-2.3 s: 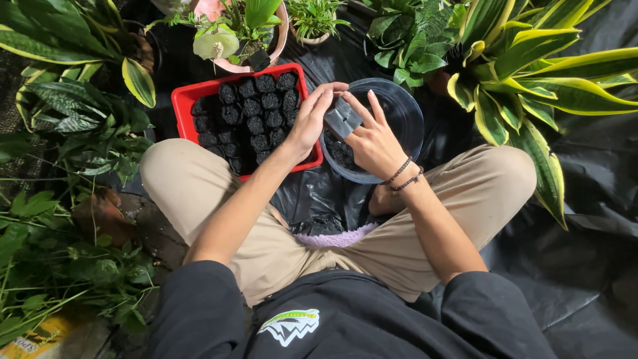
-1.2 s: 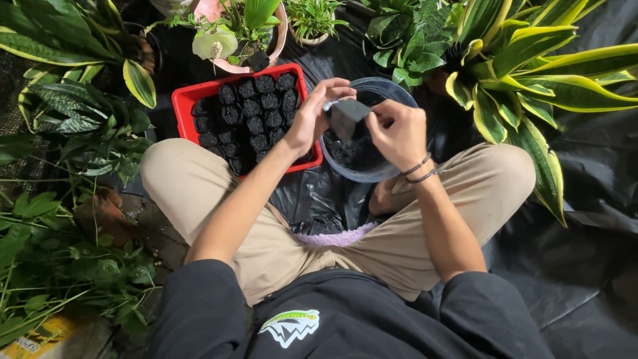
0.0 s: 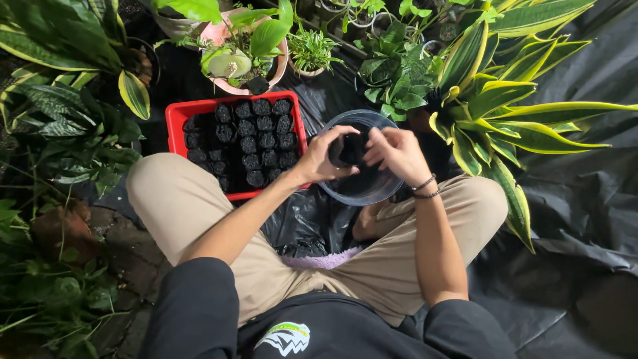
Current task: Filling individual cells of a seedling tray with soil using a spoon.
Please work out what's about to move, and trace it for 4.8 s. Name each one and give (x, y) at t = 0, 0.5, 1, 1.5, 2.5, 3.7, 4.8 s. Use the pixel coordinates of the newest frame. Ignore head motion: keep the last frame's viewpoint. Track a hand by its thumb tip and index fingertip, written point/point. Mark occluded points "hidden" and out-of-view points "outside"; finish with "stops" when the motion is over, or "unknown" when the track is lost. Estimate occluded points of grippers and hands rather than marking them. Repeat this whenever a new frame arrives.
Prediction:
small black plastic seedling pot: (350, 149) (338, 144) (334, 147) (328, 140) (330, 143) (351, 140) (363, 135)
metal spoon: hidden hidden hidden hidden (342, 139) (396, 145) (387, 133)
left hand: (356, 173)/(357, 130) (353, 164)/(346, 128) (345, 165)/(343, 131) (342, 157)/(336, 125) (344, 160)/(338, 126) (347, 150)/(355, 120) (373, 154)/(370, 121)
right hand: (374, 131)/(370, 147) (339, 158)/(346, 157) (339, 168)/(341, 167) (346, 178)/(348, 173) (339, 159)/(341, 158) (423, 128)/(414, 138) (394, 143)/(392, 135)

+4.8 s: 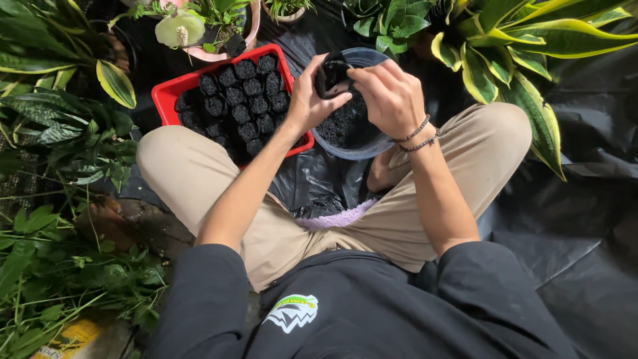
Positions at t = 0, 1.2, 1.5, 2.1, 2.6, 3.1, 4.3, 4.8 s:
small black plastic seedling pot: (332, 78) (322, 76) (320, 78) (320, 84) (319, 89) (317, 92) (318, 95) (320, 96)
metal spoon: (346, 70) (349, 76) (349, 76) (349, 78) (345, 81) (340, 83) (345, 83) (347, 84)
left hand: (347, 99)/(336, 59) (338, 92)/(321, 50) (334, 93)/(321, 55) (337, 99)/(326, 60) (345, 109)/(325, 61) (336, 107)/(325, 70) (334, 113)/(328, 69) (337, 119)/(327, 69)
right hand: (358, 81)/(352, 71) (370, 71)/(363, 70) (369, 69)/(365, 68) (372, 68)/(363, 67) (364, 73)/(359, 73) (361, 73)/(356, 73) (365, 70)/(358, 72) (365, 69)/(358, 72)

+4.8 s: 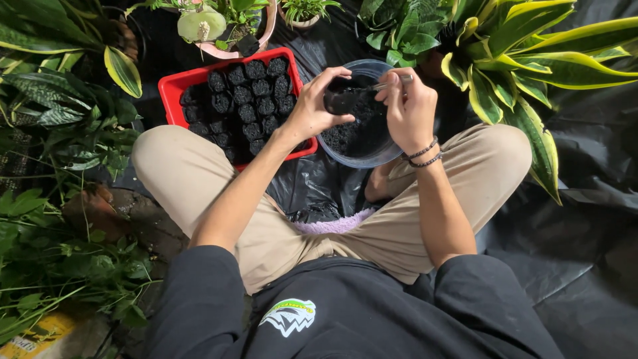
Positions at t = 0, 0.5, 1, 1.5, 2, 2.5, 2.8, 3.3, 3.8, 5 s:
small black plastic seedling pot: (340, 99) (342, 102) (341, 102) (338, 97) (338, 98) (331, 91) (327, 92) (327, 93) (326, 89) (328, 86)
metal spoon: (371, 89) (373, 88) (370, 91) (377, 85) (380, 102) (353, 123) (350, 116) hidden hidden (348, 94)
left hand: (354, 123)/(350, 73) (346, 123)/(353, 83) (357, 122)/(356, 85) (353, 115)/(349, 80) (351, 125)/(348, 77) (344, 118)/(339, 71) (341, 116)/(333, 73) (338, 115)/(333, 72) (339, 114)/(331, 66) (336, 111)/(327, 72)
right hand: (391, 76)/(383, 79) (394, 76)/(388, 79) (392, 77)/(380, 83) (410, 70)/(404, 73) (401, 93)/(406, 94) (347, 140)/(347, 138) (347, 134)/(348, 133) (355, 108)/(357, 106) (340, 118)/(344, 121) (350, 102)/(359, 108)

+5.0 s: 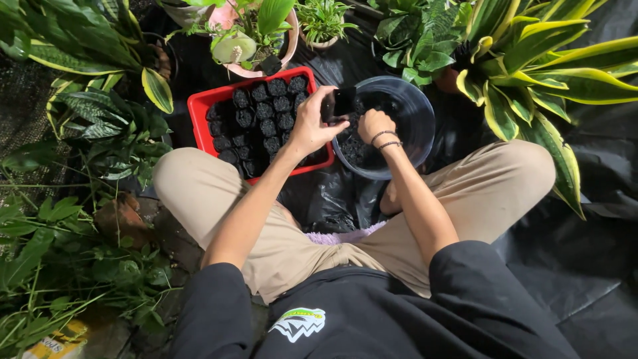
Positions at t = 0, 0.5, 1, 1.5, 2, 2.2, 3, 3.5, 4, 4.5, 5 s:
small black plastic seedling pot: (340, 105) (345, 111) (354, 112) (365, 115) (368, 113) (362, 109) (356, 110) (360, 115) (361, 119) (357, 117) (357, 115)
metal spoon: (360, 110) (401, 112) (403, 112) (406, 113) (400, 108) (389, 102) (389, 109) (395, 110) (395, 114) (391, 113) (390, 111)
left hand: (347, 128)/(339, 91) (349, 126)/(349, 94) (348, 125)/(357, 96) (347, 122)/(366, 98) (355, 123)/(368, 99) (371, 126)/(364, 93) (372, 124)/(366, 90) (371, 136)/(371, 93) (368, 140)/(374, 99) (372, 130)/(369, 99) (370, 131)/(374, 92)
right hand: (362, 118)/(371, 124) (430, 101)/(419, 120) (437, 102)/(429, 120) (438, 106)/(429, 121) (426, 104)/(417, 115) (403, 108)/(399, 102) (420, 114)/(405, 108) (422, 104)/(409, 106) stops

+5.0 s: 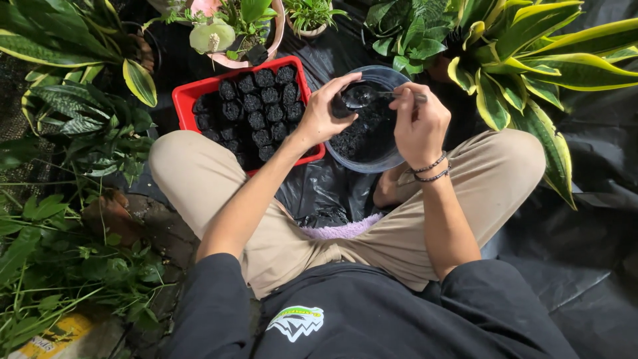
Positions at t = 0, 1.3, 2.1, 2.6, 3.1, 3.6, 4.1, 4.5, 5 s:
left hand: (360, 117)/(363, 76) (360, 127)/(360, 88) (365, 131)/(362, 89) (359, 136)/(361, 92) (353, 129)/(355, 91) (358, 137)/(360, 92) (358, 135)/(361, 93) (357, 137)/(358, 97) (357, 128)/(349, 91)
right hand: (410, 90)/(396, 90) (406, 88)/(392, 89) (401, 90)/(387, 93) (400, 90)/(387, 93) (404, 89)/(392, 90) (403, 89)/(389, 92) (397, 93)/(385, 98) (426, 89)/(410, 93) (391, 95)/(396, 96)

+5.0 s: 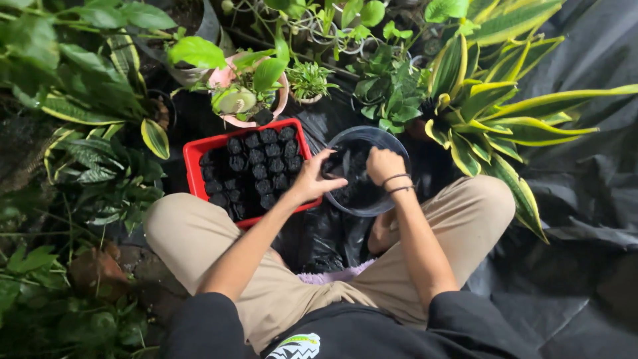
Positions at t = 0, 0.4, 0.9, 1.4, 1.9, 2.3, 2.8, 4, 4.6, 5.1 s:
metal spoon: (363, 160) hidden hidden hidden (374, 159) (382, 161) (353, 159) (352, 158) (353, 164) (354, 165)
left hand: (347, 185)/(339, 155) (352, 192)/(347, 157) (348, 184)/(341, 155) (340, 180)/(332, 150) (332, 181)/(328, 152) (329, 181)/(332, 153) (344, 183)/(336, 152) (334, 183)/(334, 146) (341, 180)/(334, 148) (342, 183)/(337, 150)
right hand: (372, 159)/(376, 159) (365, 175)/(365, 167) (354, 184)/(354, 184) (345, 175)/(344, 174) (396, 151)/(386, 154) (409, 152)/(394, 154) (371, 162)/(358, 155) (371, 165)/(364, 160) (376, 164)/(367, 162) (381, 162)/(369, 164)

